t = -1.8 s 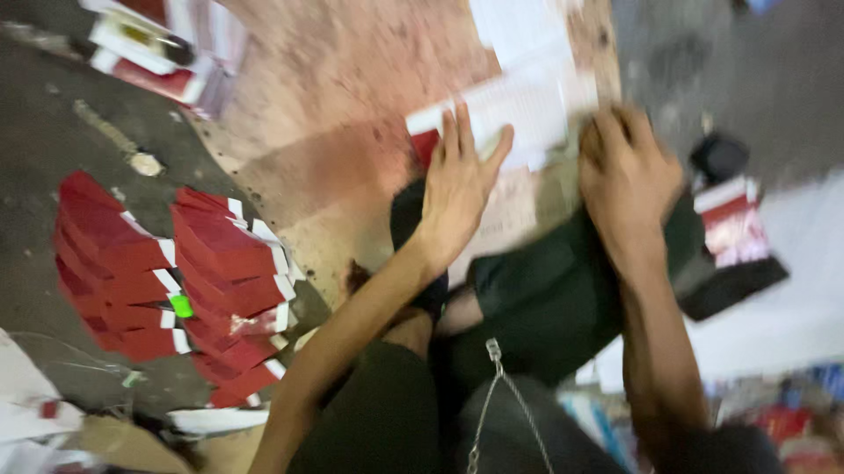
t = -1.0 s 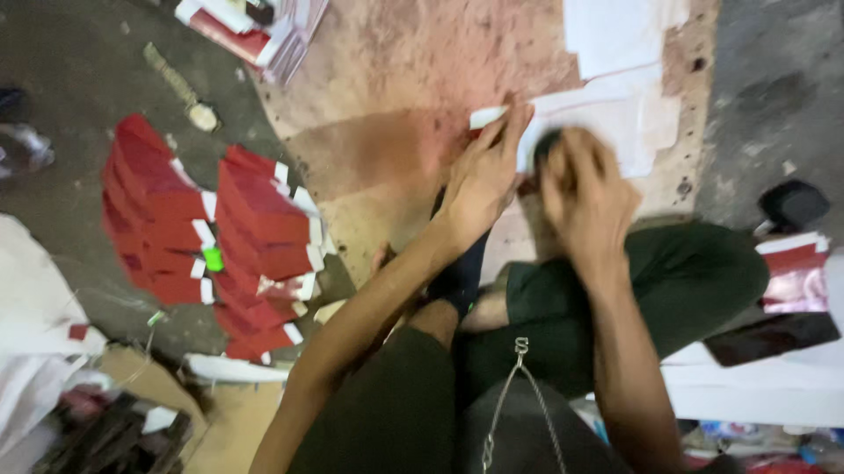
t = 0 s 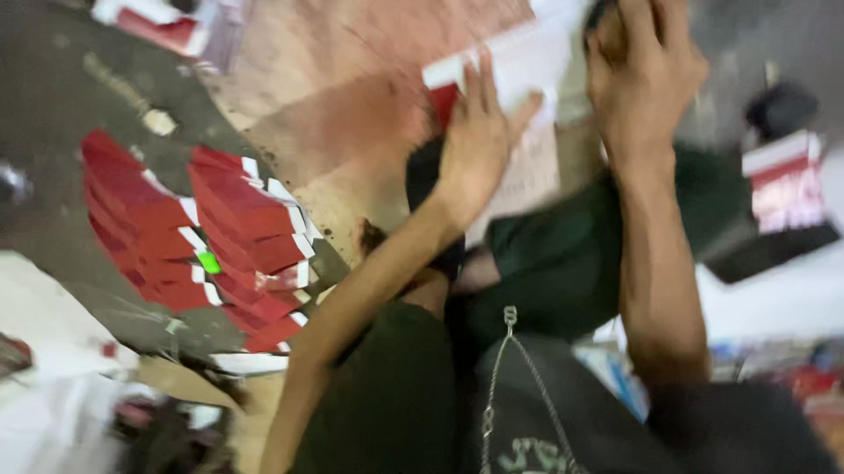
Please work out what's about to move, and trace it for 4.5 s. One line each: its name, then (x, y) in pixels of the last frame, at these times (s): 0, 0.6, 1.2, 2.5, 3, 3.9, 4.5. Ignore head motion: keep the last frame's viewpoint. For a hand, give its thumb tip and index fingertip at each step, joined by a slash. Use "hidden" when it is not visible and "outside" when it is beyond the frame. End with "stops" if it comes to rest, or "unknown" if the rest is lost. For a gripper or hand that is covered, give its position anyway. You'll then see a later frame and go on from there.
round black weight with wooden top: (612, 32) (674, 98) (507, 85) hidden outside stops
stack of red and white carton blanks: (498, 82) (513, 81) (503, 71) (310, 26) stops
stack of red and white carton blanks: hidden hidden hidden (527, 90) (541, 88) (469, 163) (418, 128)
left hand: (482, 139)/(531, 102) (492, 121)/(534, 84) (489, 136)/(466, 46) (425, 11)/outside (515, 98)/outside (424, 206)/(442, 165) (381, 197)/(378, 142)
right hand: (590, 64)/(613, 25) (626, 98)/(675, 60) (510, 94)/(547, 53) (532, 128)/(576, 48) (541, 122)/(584, 110) (473, 152)/(495, 152) (507, 247)/(510, 220)

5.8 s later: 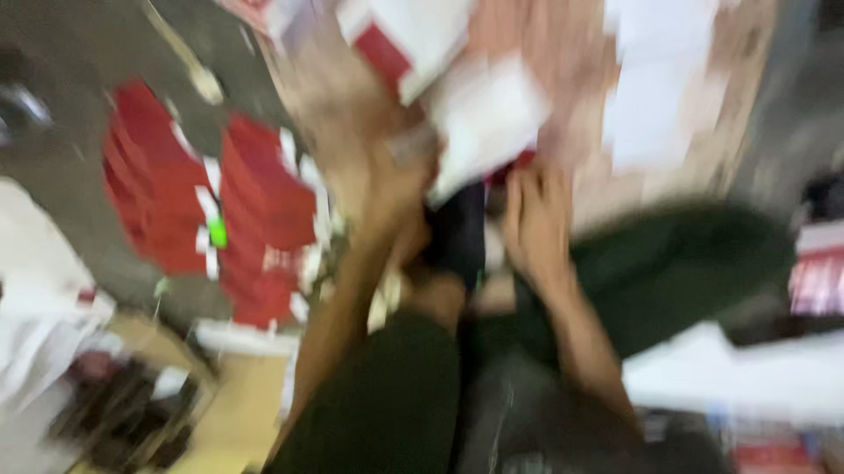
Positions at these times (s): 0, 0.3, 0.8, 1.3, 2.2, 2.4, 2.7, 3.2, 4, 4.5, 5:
stack of red and white carton blanks: (477, 121) (500, 114) (490, 124) (492, 152) (483, 155) (481, 149) (460, 133) (473, 149) (477, 134) (481, 140) (496, 172)
left hand: (452, 124)/(454, 107) (449, 132)/(455, 125) (459, 120)/(450, 95) (451, 126)/(450, 116) (459, 151)/(441, 121) (430, 130)/(424, 102) (434, 152)/(432, 131) (457, 162)/(450, 138) (458, 147)/(454, 131) (463, 145)/(458, 116) (457, 164)/(448, 133)
right hand: (527, 171)/(529, 145) (528, 171)/(524, 155) (541, 160)/(544, 142) (537, 158)/(545, 134) (517, 182)/(519, 159) (526, 160)/(544, 142) (509, 190)/(515, 166) (519, 186)/(520, 176) (525, 165)/(530, 146) (538, 143)/(536, 111) (537, 147)/(533, 138)

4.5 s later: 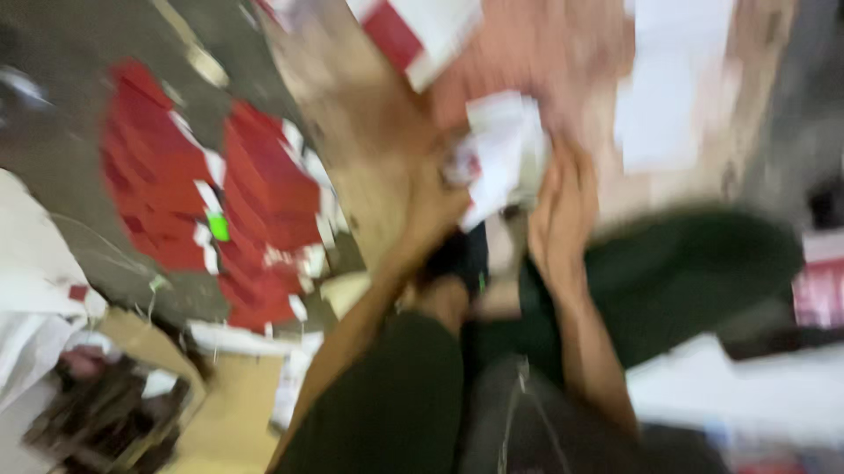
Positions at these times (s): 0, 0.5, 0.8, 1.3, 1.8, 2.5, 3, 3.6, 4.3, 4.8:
stack of red and white carton blanks: (496, 161) (506, 192) (481, 171) (486, 180) (488, 169) (429, 146) (498, 184) (493, 189) (498, 178) (493, 172)
left hand: (478, 164)/(474, 137) (469, 183)/(461, 153) (470, 199)/(466, 174) (470, 209)/(471, 190) (468, 197)/(466, 174) (410, 177)/(412, 163) (446, 202)/(447, 176) (475, 182)/(472, 152) (471, 173)/(465, 146) (468, 166)/(467, 133)
right hand: (551, 166)/(550, 135) (548, 170)/(543, 161) (538, 206)/(543, 187) (541, 221)/(538, 198) (522, 220)/(523, 209) (506, 197)/(512, 180) (555, 209)/(566, 187) (532, 190)/(537, 168) (527, 178)/(549, 148) (525, 170)/(540, 140)

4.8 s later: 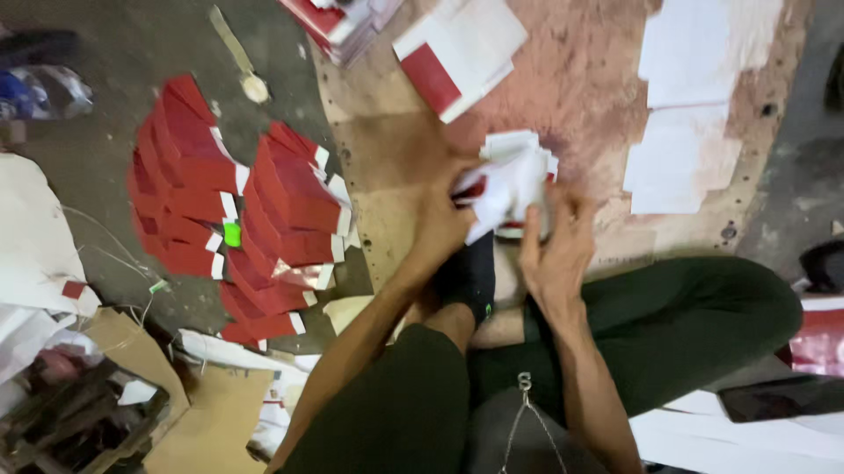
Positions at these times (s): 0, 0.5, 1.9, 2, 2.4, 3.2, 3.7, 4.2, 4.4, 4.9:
stack of red and white carton blanks: (501, 187) (498, 178) (495, 190) (480, 150) (495, 186) (481, 159) (481, 175) (470, 157) (502, 193) (498, 194)
left hand: (478, 180)/(477, 150) (475, 181)/(477, 148) (479, 171)/(470, 144) (467, 186)/(459, 164) (480, 177)/(458, 138) (473, 161)/(467, 142) (467, 180)/(462, 163) (461, 163)/(452, 144) (492, 171)/(476, 135) (480, 175)/(463, 150)
right hand: (532, 185)/(546, 159) (526, 199)/(536, 178) (523, 183)/(541, 153) (512, 223)/(521, 208) (519, 190)/(538, 161) (510, 215)/(526, 192) (495, 230)/(511, 205) (515, 238)/(523, 219) (526, 198)/(532, 184) (519, 200)/(522, 181)

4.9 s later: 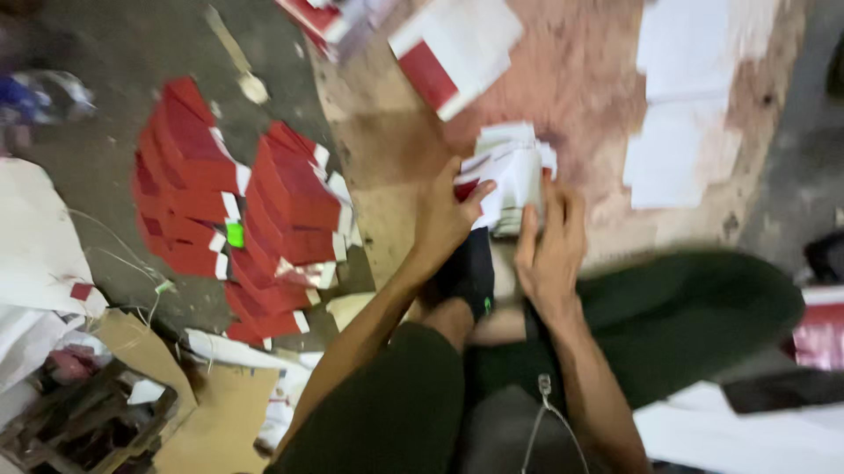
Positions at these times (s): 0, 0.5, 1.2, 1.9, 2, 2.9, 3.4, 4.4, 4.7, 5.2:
stack of red and white carton blanks: (504, 184) (510, 202) (459, 141) (458, 171) (417, 164) (504, 203) (496, 187) (489, 169) (484, 172) (508, 204)
left hand: (486, 165)/(469, 140) (484, 176)/(465, 151) (459, 174)/(451, 151) (448, 181)/(446, 166) (430, 175)/(429, 155) (485, 176)/(466, 151) (483, 179)/(471, 161) (474, 175)/(463, 158) (473, 186)/(471, 171) (490, 189)/(475, 177)
right hand: (525, 190)/(528, 171) (526, 210)/(533, 178) (507, 238)/(526, 214) (511, 228)/(542, 187) (514, 218)/(532, 188) (530, 214)/(537, 196) (530, 222)/(534, 196) (522, 228)/(535, 204) (519, 230)/(533, 208) (547, 207)/(558, 192)

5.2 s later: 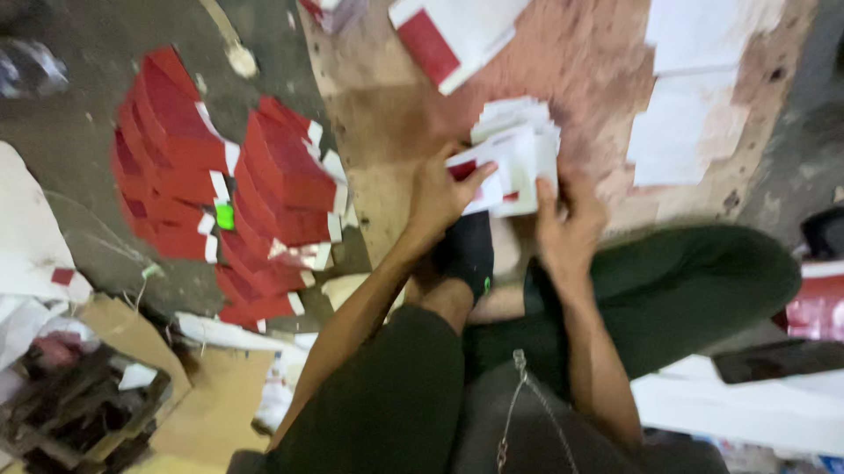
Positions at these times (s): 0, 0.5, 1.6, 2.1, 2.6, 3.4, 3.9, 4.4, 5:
stack of red and white carton blanks: (456, 32) (456, 32) (456, 32) (424, 7) (464, 108) (471, 149) (456, 130) (464, 135) (478, 172)
stack of red and white carton blanks: (501, 174) (491, 176) (496, 139) (528, 143) stops
left hand: (481, 162)/(465, 150) (485, 159)/(469, 145) (501, 186)/(508, 133) (445, 47)/(431, 38) (466, 130)/(467, 115) (464, 172)/(466, 155) (451, 162)/(449, 149) (445, 168)/(439, 142) (455, 160)/(446, 138)
right hand: (539, 178)/(551, 161) (520, 183)/(529, 161) (542, 98)/(554, 80) (471, 32)/outside (520, 139)/(540, 101) (494, 165)/(528, 140) (506, 206)/(513, 184) (514, 198)/(519, 186) (521, 170)/(536, 147)

